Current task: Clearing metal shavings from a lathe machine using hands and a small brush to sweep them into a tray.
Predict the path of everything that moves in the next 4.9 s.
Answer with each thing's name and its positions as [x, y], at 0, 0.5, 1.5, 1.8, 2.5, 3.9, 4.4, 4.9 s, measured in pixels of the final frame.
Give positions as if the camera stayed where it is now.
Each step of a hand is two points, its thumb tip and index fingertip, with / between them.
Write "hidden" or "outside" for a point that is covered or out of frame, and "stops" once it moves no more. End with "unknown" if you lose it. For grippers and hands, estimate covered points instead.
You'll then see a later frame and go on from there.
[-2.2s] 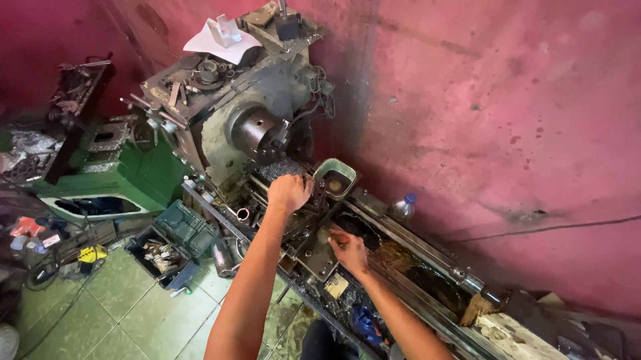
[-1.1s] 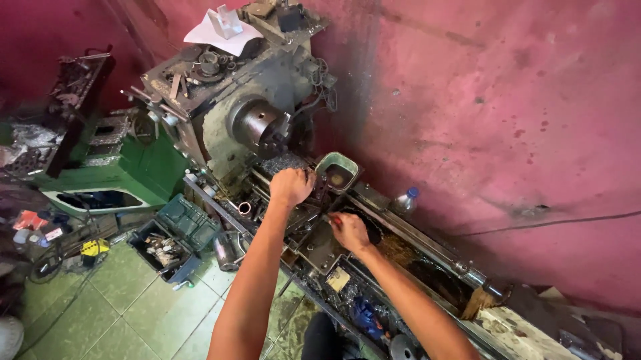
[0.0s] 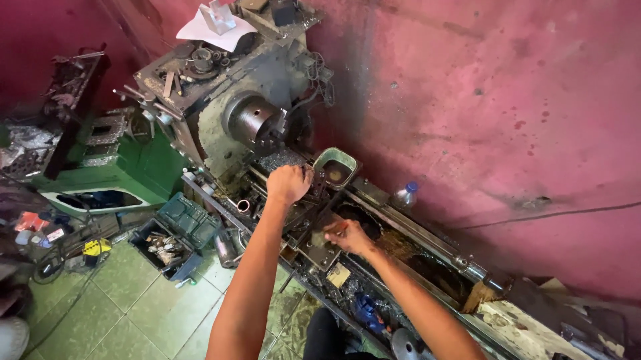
small brush with red-orange handle: [332, 235] [340, 237] [331, 246] [338, 242] [342, 232] [338, 237] [346, 239] [345, 244]
right hand: [325, 238]/[324, 231] [329, 238]/[333, 235] [330, 249]/[330, 241] [333, 247]/[330, 240] [333, 239]/[334, 232] [335, 244]/[337, 241] [343, 243]/[343, 241] [344, 248]/[344, 244]

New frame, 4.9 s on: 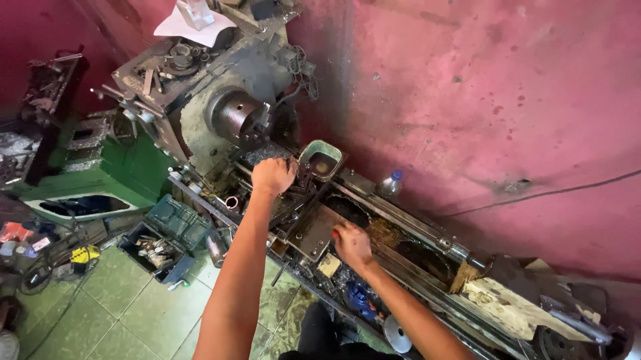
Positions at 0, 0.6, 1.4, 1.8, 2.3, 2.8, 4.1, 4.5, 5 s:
small brush with red-orange handle: [335, 234] [329, 240] [331, 235] [331, 233] [331, 232] [332, 235] [341, 233] [351, 220] [360, 215]
right hand: [333, 237]/[334, 234] [322, 242]/[324, 238] [328, 241]/[330, 237] [325, 241]/[324, 237] [323, 240]/[327, 236] [325, 240]/[329, 238] [336, 232]/[337, 229] [342, 221]/[344, 220] [351, 217]/[359, 217]

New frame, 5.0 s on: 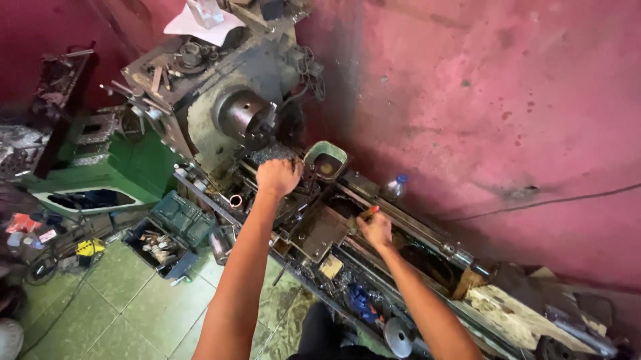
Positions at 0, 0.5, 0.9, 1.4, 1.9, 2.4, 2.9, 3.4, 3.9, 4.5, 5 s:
small brush with red-orange handle: [364, 217] [360, 216] [370, 217] [357, 207] [341, 200] [339, 201] [345, 200] [349, 205] [349, 217] [356, 232] [362, 215]
left hand: [302, 165]/[286, 172] [302, 166]/[287, 174] [302, 166]/[287, 173] [303, 165]/[288, 173] [304, 167]/[288, 174] [303, 166]/[287, 173] [302, 165]/[287, 174] [302, 166]/[287, 172] [301, 165]/[287, 172] [310, 150]/[297, 138] [308, 156]/[309, 153]
right hand: [355, 219]/[363, 219] [351, 223]/[359, 221] [357, 227]/[366, 227] [346, 212]/[354, 213] [335, 198]/[338, 198] [334, 209]/[342, 208] [340, 209]/[348, 207] [341, 206]/[351, 207] [343, 218]/[347, 211] [355, 229]/[356, 226] [361, 214]/[361, 216]

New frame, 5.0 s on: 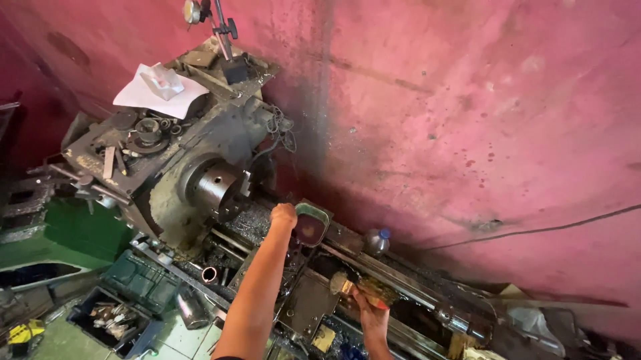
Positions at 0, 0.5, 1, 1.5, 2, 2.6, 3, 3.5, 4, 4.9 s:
small brush with red-orange handle: [357, 291] [365, 249] [349, 262] [348, 263] [375, 273] [407, 278] [385, 285] [371, 277] [361, 272] [328, 241]
square green plastic tray: [309, 224] [331, 219] [334, 272] [330, 276] [333, 279] [334, 285] [329, 292] [311, 319] [313, 314] [316, 311]
left hand: [289, 219]/[289, 215] [312, 222]/[307, 213] [317, 283]/[310, 271] [314, 292]/[307, 280] [307, 300]/[308, 287] [313, 307]/[314, 288] [306, 310]/[308, 296] [296, 338]/[295, 332] [307, 332]/[283, 334] [297, 328]/[280, 321]
right hand: [355, 291]/[355, 290] [370, 250]/[369, 242] [340, 261]/[346, 261] [343, 264]/[347, 260] [373, 272]/[373, 271] [403, 277]/[404, 275] [381, 287]/[382, 284] [371, 278]/[371, 272] [362, 273]/[360, 268] [326, 243]/[326, 239]

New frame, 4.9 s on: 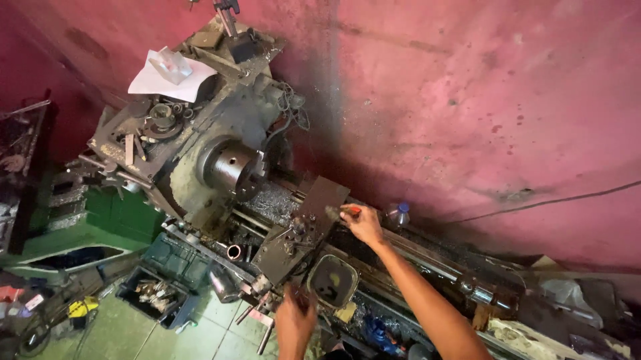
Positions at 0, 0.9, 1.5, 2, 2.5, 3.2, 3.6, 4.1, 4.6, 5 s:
small brush with red-orange handle: [343, 212] [335, 211] [336, 214] [334, 211] [345, 231] [350, 231] [349, 237] [348, 235] [345, 225] [343, 233]
left hand: [316, 295]/[300, 290] [306, 211]/[300, 216] [307, 215]/[299, 215] stops
right hand: [341, 214]/[340, 210] [333, 217]/[328, 217] [330, 221]/[330, 216] [328, 221]/[327, 216] [340, 234]/[337, 228] [350, 233]/[348, 225] [343, 237]/[343, 234] [341, 234]/[341, 233] [339, 227]/[340, 223] [338, 235]/[338, 228]

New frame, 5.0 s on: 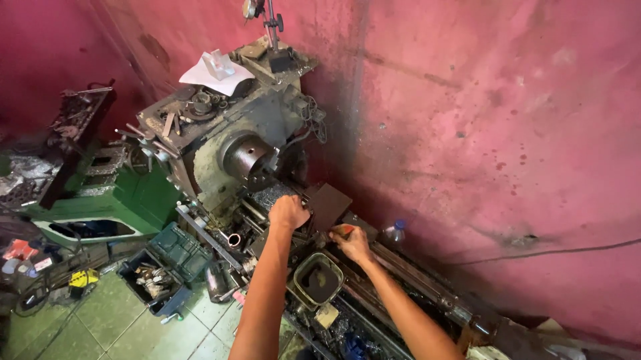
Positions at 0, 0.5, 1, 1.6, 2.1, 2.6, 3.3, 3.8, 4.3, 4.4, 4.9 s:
small brush with red-orange handle: [335, 234] [333, 233] [335, 234] [338, 229] [340, 227] [345, 237] [347, 237] [342, 237] [343, 241] [341, 237] [346, 243]
right hand: [329, 234]/[331, 229] [328, 235]/[329, 229] [329, 234]/[330, 230] [335, 229]/[335, 223] [335, 230]/[336, 225] [338, 238]/[340, 235] [341, 232]/[344, 235] [333, 230]/[337, 232] [337, 237]/[340, 239] [335, 233]/[337, 235] [343, 234]/[348, 239]

